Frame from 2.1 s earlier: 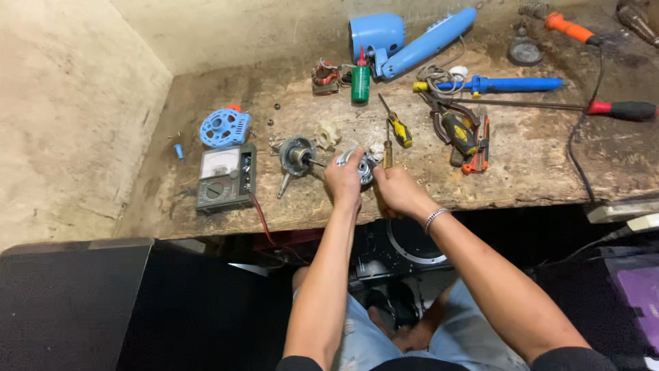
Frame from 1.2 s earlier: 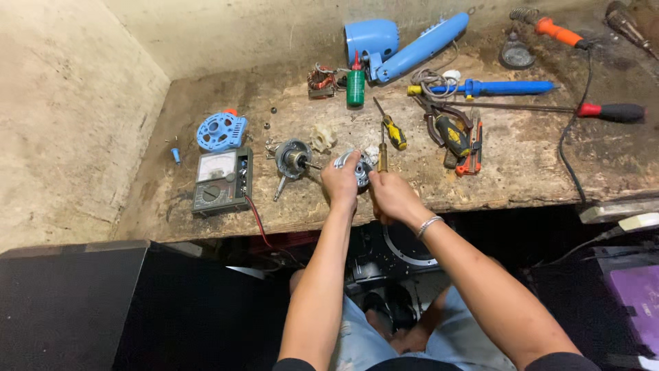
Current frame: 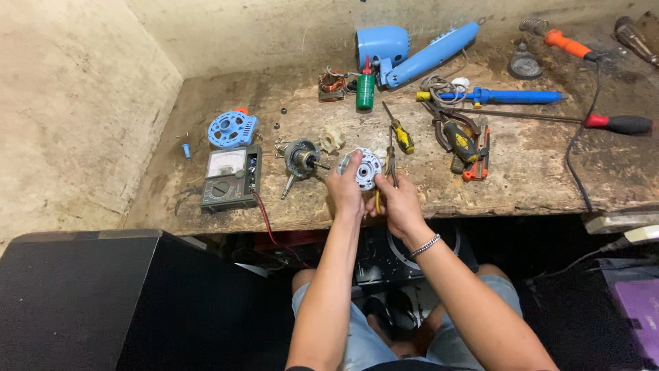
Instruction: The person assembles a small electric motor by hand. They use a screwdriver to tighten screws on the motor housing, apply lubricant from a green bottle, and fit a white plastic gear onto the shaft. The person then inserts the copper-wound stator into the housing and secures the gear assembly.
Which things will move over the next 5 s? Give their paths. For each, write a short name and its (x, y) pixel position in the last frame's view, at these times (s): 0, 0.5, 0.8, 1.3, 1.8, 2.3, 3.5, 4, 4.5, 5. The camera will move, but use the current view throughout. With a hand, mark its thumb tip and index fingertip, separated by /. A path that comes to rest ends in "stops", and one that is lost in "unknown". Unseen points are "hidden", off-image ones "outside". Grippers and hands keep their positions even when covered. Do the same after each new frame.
left hand: (358, 154)/(358, 164) (375, 153)/(368, 162) (370, 155)/(362, 163) (366, 158)/(359, 166) (368, 156)/(361, 161) (360, 157)/(354, 162) (362, 157)/(355, 162) (369, 154)/(363, 159) stops
right hand: (376, 173)/(382, 183) (396, 176)/(390, 185) (390, 180)/(387, 192) (385, 174)/(386, 189) (371, 188)/(381, 195) (387, 173)/(385, 191) (380, 176)/(384, 192) (374, 181)/(385, 194) (381, 181)/(390, 192) (378, 186)/(386, 192)

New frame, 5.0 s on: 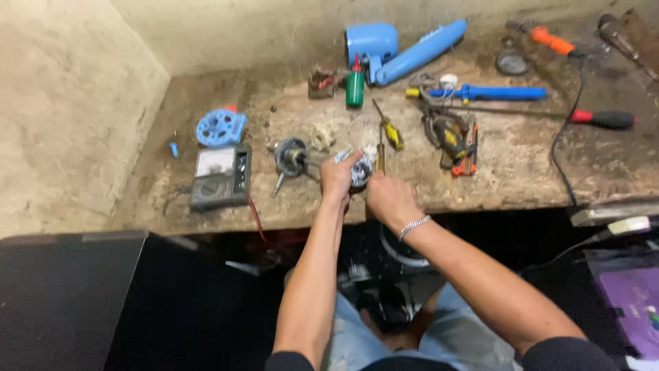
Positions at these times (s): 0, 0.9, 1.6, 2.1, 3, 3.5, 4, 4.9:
round silver motor housing cover: (353, 169) (369, 161) (352, 171) stops
yellow-handled cutting pliers: (383, 172) (401, 154) (378, 189) (374, 186) (378, 190) (378, 185) stops
right hand: (371, 181)/(378, 188) (383, 152)/(394, 160) (380, 173)/(380, 188) (374, 175)/(376, 189) (378, 171)/(380, 189) (376, 166)/(381, 183) (377, 167)/(379, 185) (376, 174)/(381, 186)

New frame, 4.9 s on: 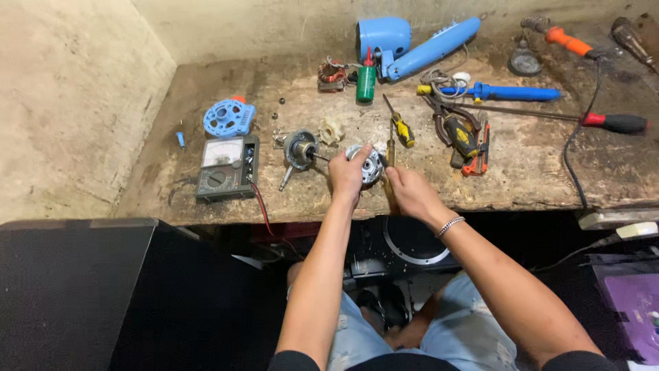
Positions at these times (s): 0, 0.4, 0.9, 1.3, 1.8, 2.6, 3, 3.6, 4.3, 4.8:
yellow-handled cutting pliers: (388, 177) (387, 176) (383, 180) (386, 179) (386, 176) (402, 177) (423, 156) (441, 140) stops
left hand: (370, 149)/(365, 155) (371, 149)/(367, 154) (373, 148)/(368, 151) (375, 149)/(370, 154) (371, 149)/(368, 154) (370, 149)/(367, 154) (368, 152)/(367, 159) (365, 155)/(370, 155) (344, 148)/(353, 144) (348, 150)/(352, 144)
right hand: (386, 169)/(390, 182) (384, 170)/(385, 181) (379, 172)/(389, 186) (382, 175)/(389, 187) (382, 169)/(392, 183) (394, 167)/(397, 184) (415, 153)/(424, 161) (386, 159)/(388, 140) (384, 170)/(384, 147) (400, 154)/(399, 144)

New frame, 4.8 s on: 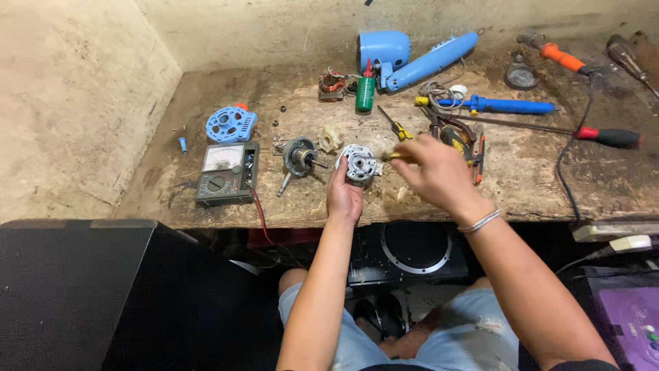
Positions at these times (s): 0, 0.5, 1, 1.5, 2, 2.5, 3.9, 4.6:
round silver motor housing cover: (356, 164) (357, 166) (358, 167) (359, 167) (357, 167) (355, 168) (381, 168) (395, 163)
small amber-handled screwdriver: (387, 157) (384, 166) (386, 171) (389, 168) hidden hidden (427, 146) (427, 146)
left hand: (345, 158)/(349, 152) (348, 159)/(350, 155) (349, 159)/(351, 155) (349, 160)/(351, 156) (353, 159)/(354, 154) (355, 163)/(353, 159) (374, 177)/(361, 161) (379, 174)/(373, 164)
right hand: (394, 163)/(394, 153) (386, 173)/(387, 161) (389, 180)/(386, 166) (393, 177)/(390, 162) (368, 173)/(371, 164) (361, 174)/(366, 166) (392, 163)/(392, 154) (399, 162)/(401, 155)

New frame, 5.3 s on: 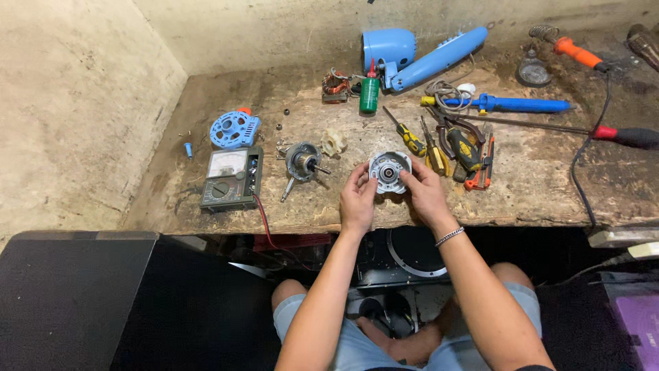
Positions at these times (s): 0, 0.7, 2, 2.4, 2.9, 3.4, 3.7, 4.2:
round silver motor housing cover: (389, 172) (385, 171) (379, 165) (379, 164) (378, 178) (358, 178) stops
left hand: (375, 181)/(369, 162) (367, 180)/(362, 164) (372, 185)/(362, 165) (360, 178)/(366, 184) (370, 169)/(369, 175) (361, 177)/(344, 166) (346, 171)/(350, 170) (337, 174)/(350, 172)
right hand: (399, 171)/(401, 154) (405, 173)/(406, 155) (388, 182)/(394, 166) (385, 180)/(390, 174) (388, 168)/(394, 167) (411, 148)/(420, 121) (436, 150)/(436, 139) (467, 140)/(474, 153)

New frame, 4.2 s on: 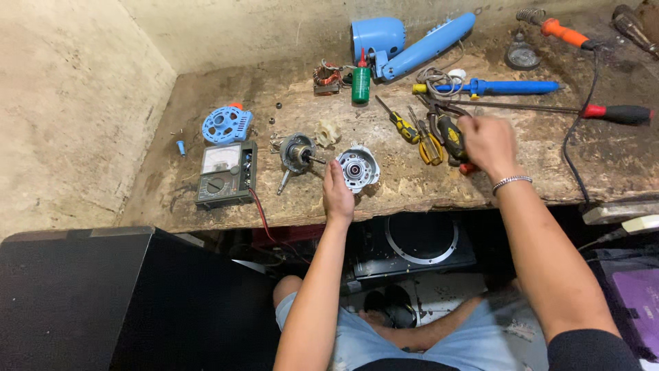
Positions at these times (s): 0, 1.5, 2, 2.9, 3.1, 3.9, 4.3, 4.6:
round silver motor housing cover: (356, 169) (359, 158) (359, 156) (360, 157) (357, 157) (373, 157) stops
orange utility knife: (474, 157) (427, 157) (430, 160) (419, 168) (427, 169) (435, 146) stops
left hand: (331, 164)/(344, 162) (342, 152)/(353, 148) (341, 150)/(350, 145) (339, 151)/(354, 146) (345, 156)/(353, 150) (367, 166)/(359, 158) stops
right hand: (458, 124)/(466, 136) (384, 153)/(380, 155) (382, 160)/(383, 164) (377, 165)/(372, 166) (389, 147)/(384, 138) (375, 156)/(380, 147) stops

